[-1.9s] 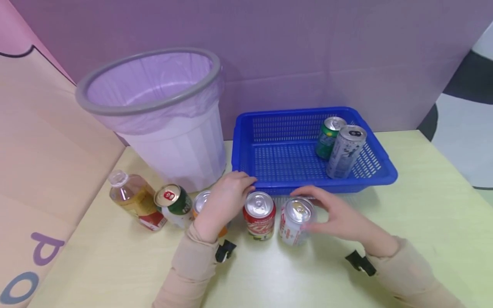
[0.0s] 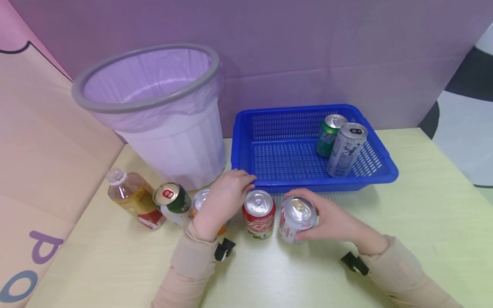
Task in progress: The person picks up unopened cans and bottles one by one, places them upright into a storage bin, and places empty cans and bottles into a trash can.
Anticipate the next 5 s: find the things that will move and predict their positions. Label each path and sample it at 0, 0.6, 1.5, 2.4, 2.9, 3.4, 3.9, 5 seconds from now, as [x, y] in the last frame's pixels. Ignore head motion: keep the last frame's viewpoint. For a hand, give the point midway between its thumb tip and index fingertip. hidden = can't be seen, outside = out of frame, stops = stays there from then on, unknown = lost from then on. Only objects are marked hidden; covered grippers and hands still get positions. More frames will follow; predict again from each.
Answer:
silver Diet Coke can: [296, 220] [296, 220] [297, 220] [310, 211] [313, 210] [314, 205] [312, 192] hidden
right hand: [291, 216] [290, 216] [292, 216] [306, 208] [311, 206] [311, 201] [309, 186] unknown

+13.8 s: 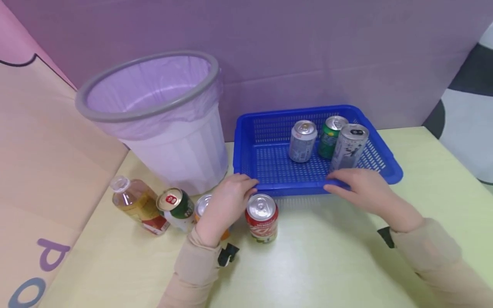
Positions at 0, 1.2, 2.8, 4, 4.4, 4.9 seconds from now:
red Coca-Cola can: [262, 219] [262, 219] [266, 220] [269, 226] [271, 225] [273, 220]
left hand: [259, 186] [263, 184] [275, 215] [279, 221] stops

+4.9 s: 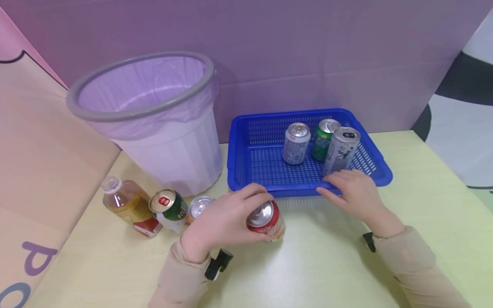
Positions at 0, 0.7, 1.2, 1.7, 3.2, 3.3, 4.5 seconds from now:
red Coca-Cola can: [267, 221] [267, 214] [262, 191] [269, 169] [291, 166] [291, 166] hidden
left hand: [274, 220] [271, 213] [258, 192] [269, 168] [297, 164] [297, 164] unknown

